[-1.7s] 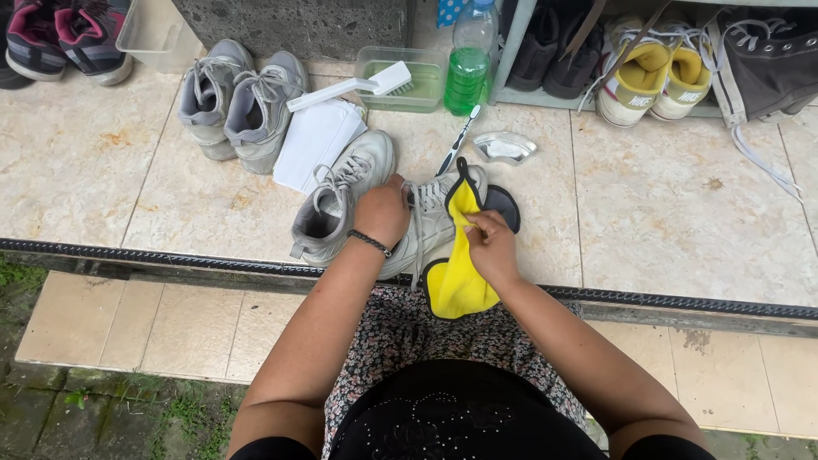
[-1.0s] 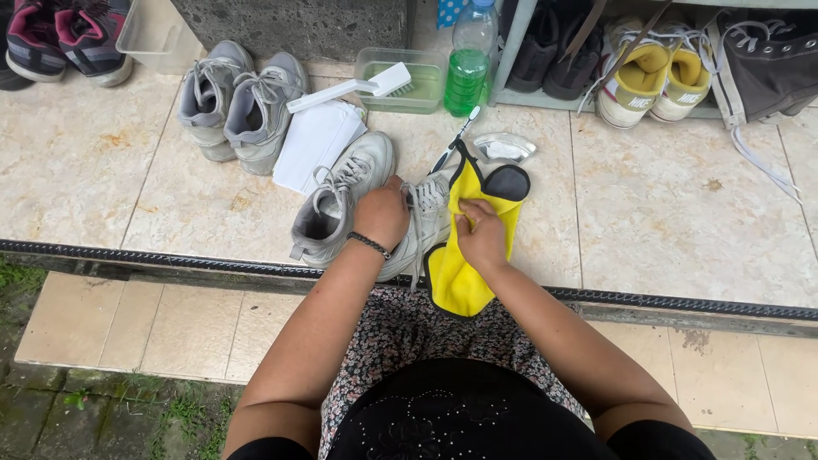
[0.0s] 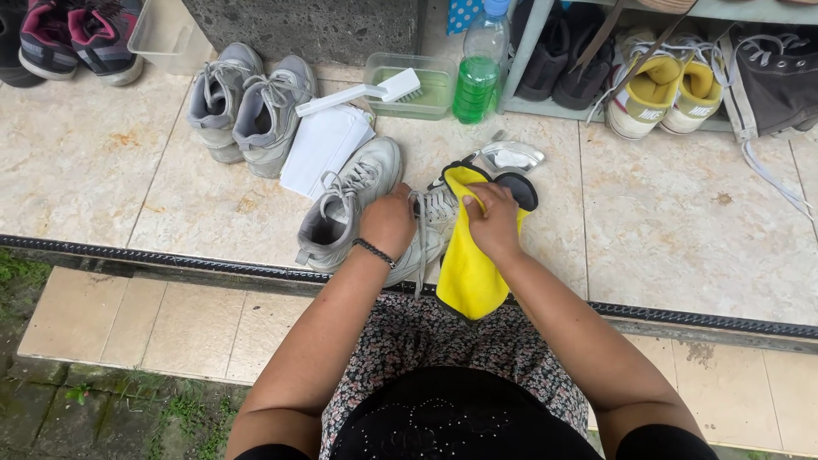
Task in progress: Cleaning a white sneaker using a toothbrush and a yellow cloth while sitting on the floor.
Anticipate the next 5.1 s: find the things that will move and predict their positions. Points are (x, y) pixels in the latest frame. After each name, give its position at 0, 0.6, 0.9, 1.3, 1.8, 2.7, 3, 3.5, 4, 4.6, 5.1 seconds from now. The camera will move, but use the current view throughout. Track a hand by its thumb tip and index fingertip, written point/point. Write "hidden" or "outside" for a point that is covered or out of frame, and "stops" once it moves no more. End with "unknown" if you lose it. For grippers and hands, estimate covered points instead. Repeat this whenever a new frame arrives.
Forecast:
white lace-up sneaker: (428, 233) (428, 234) (432, 234) (429, 225) (432, 227) (432, 227) (432, 227) (432, 227) (430, 233) (430, 228) (431, 208)
yellow and grey cloth: (474, 249) (473, 245) (481, 245) (469, 264) (476, 263) (516, 242) (531, 237) (510, 241) stops
white and black toothbrush: (476, 152) (476, 152) (476, 152) (476, 152) (470, 152) (471, 123) (479, 128) (513, 193) (436, 120) (425, 99) (439, 85)
left hand: (408, 197)/(403, 195) (408, 198)/(402, 190) (408, 194)/(400, 187) (408, 199)/(400, 186) (437, 152)/(428, 146) (431, 147)/(422, 141) (441, 171)/(435, 167) (500, 239)/(492, 234) (409, 226)/(426, 207) (415, 214)/(427, 206) (412, 207)/(416, 197)
right hand: (468, 196)/(462, 190) (450, 187)/(447, 187) (462, 221)/(458, 196) (425, 258)/(417, 236) (473, 235)/(457, 222) (540, 218)/(544, 193) (586, 196)/(588, 181) (503, 208)/(491, 198) (460, 138)/(463, 129) (443, 108)/(443, 104) (445, 101)/(447, 93)

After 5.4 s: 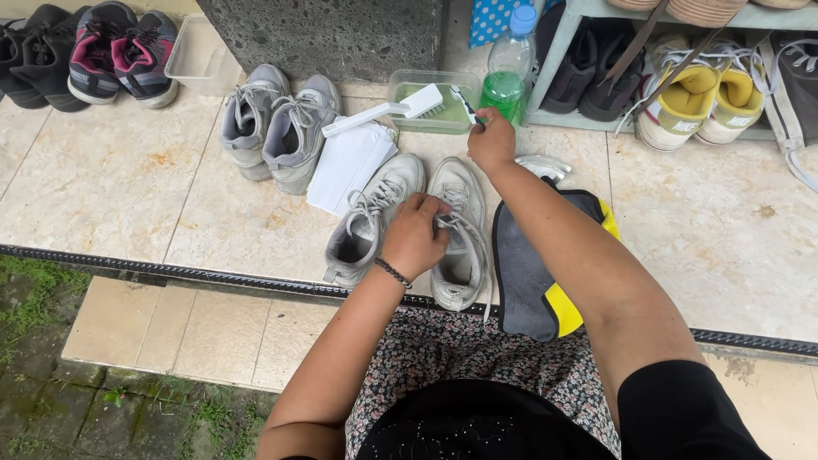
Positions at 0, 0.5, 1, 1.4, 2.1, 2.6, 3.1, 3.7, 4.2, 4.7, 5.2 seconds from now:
white and black toothbrush: (472, 114) (487, 157) (481, 233) (477, 242) (463, 254) (481, 255) (489, 261) (486, 260) (483, 249) (469, 247) (468, 272)
left hand: (439, 232)/(445, 215) (448, 239)/(453, 239) (449, 226)/(453, 228) (442, 224)/(441, 233) (423, 227)/(424, 235) (445, 239)/(445, 236) (437, 220)/(440, 210) (419, 222)/(412, 201) (447, 225)/(452, 225) (431, 226)/(436, 224) (432, 222)/(434, 218)
right hand: (479, 127)/(476, 116) (505, 188)/(501, 170) (496, 269)/(493, 244) (489, 278)/(485, 252) (482, 295)/(471, 268) (499, 295)/(492, 270) (507, 293)/(500, 269) (503, 290)/(499, 266) (490, 275)/(486, 245) (484, 294)/(476, 256) (483, 324)/(476, 285)

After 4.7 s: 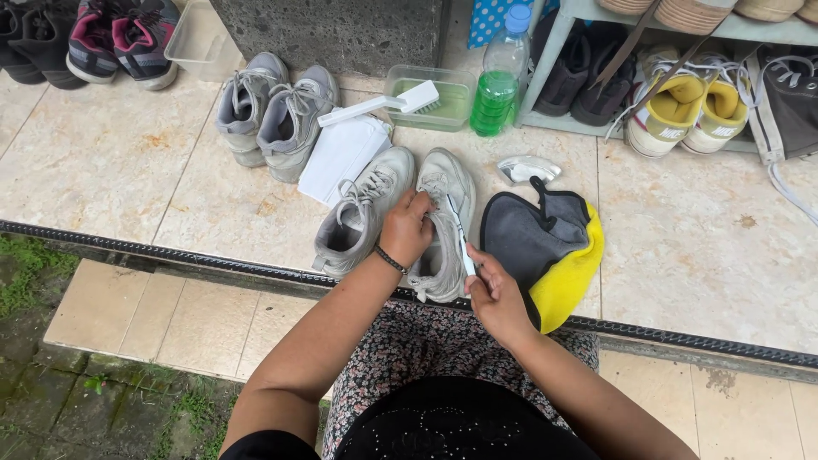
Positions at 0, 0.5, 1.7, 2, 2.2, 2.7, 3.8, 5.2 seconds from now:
white and black toothbrush: (460, 235) (458, 260) (457, 237) (457, 253) (455, 242) (458, 251) (449, 250) (454, 262)
right hand: (473, 283)/(467, 245) (470, 311)/(465, 273) (467, 277)/(460, 239) (473, 297)/(463, 260) (468, 282)/(458, 241) (469, 298)/(463, 260) (461, 293)/(453, 256) (464, 301)/(457, 265)

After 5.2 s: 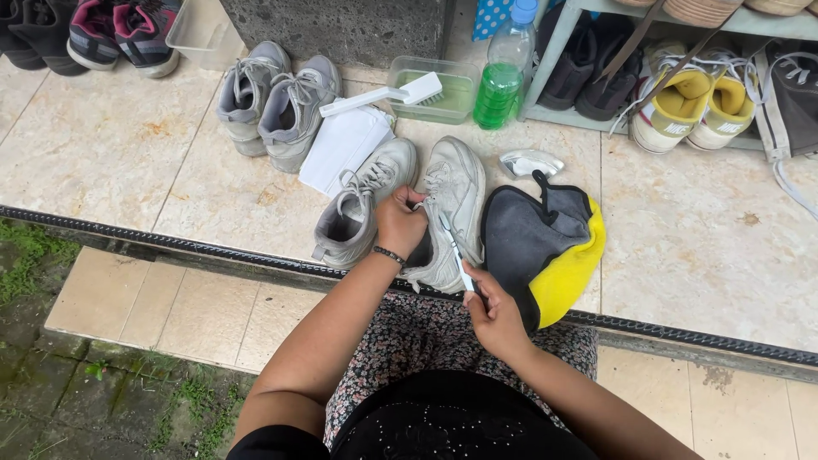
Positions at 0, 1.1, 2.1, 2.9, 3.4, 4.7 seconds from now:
white and black toothbrush: (458, 256) (466, 247) (472, 213) (482, 202) (478, 221) (488, 235)
left hand: (419, 209)/(424, 203) (419, 209)/(424, 204) (425, 214)/(431, 208) (429, 216)/(435, 209) (427, 214)/(433, 208) (436, 215)/(439, 210)
right hand: (467, 296)/(460, 259) (482, 291)/(472, 255) (488, 254)/(478, 220) (495, 239)/(487, 206) (493, 262)/(484, 227) (509, 276)/(493, 241)

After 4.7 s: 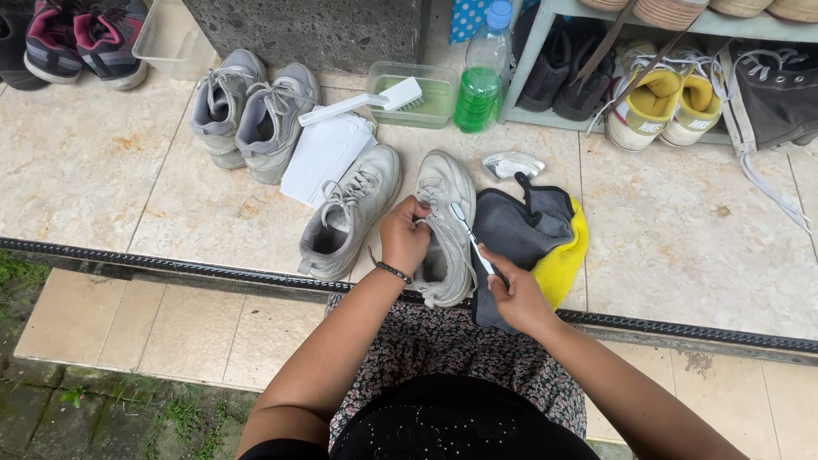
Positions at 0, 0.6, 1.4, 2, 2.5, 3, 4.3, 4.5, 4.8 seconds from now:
white and black toothbrush: (474, 241) (461, 210) (503, 221) (498, 202) (497, 211) (491, 225) (489, 230) (484, 222) (500, 224)
left hand: (423, 223)/(425, 218) (431, 225)/(434, 221) (434, 220)/(440, 219) (432, 178)/(436, 171) (461, 218)/(435, 182) (450, 225)/(449, 209) (449, 219)/(447, 216) stops
right hand: (497, 281)/(480, 247) (473, 240)/(461, 211) (527, 253)/(512, 224) (518, 223)/(509, 210) (512, 236)/(505, 222) (511, 254)/(499, 233) (514, 257)/(499, 236) (506, 250)/(493, 230) (529, 247)/(512, 231)

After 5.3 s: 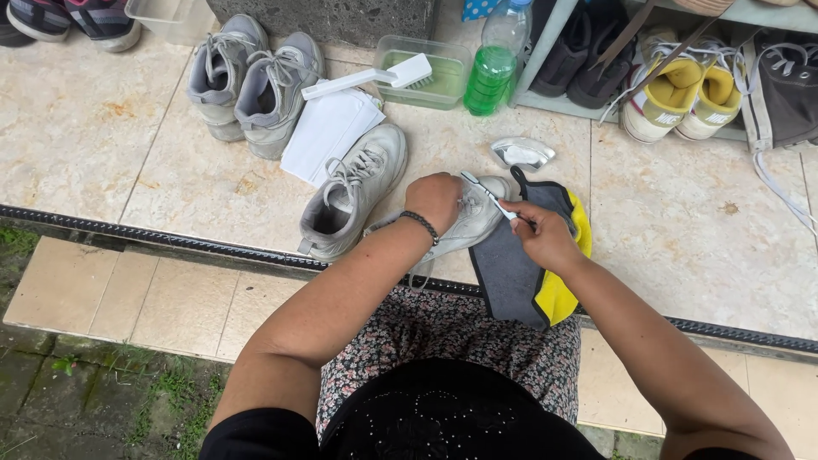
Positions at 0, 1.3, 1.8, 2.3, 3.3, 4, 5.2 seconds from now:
white and black toothbrush: (493, 199) (509, 211) (493, 215) (490, 196) (506, 219) (488, 232) (485, 204)
left hand: (457, 204)/(455, 200) (455, 206)/(452, 200) (451, 198)/(450, 194) (456, 191)/(454, 187) (474, 215)/(458, 179) (465, 206)/(457, 189) (463, 199)/(453, 181)
right hand: (519, 222)/(502, 205) (543, 231)/(525, 218) (513, 245)/(502, 225) (505, 225)/(497, 203) (513, 255)/(513, 230) (499, 269)/(496, 244) (488, 241)/(491, 216)

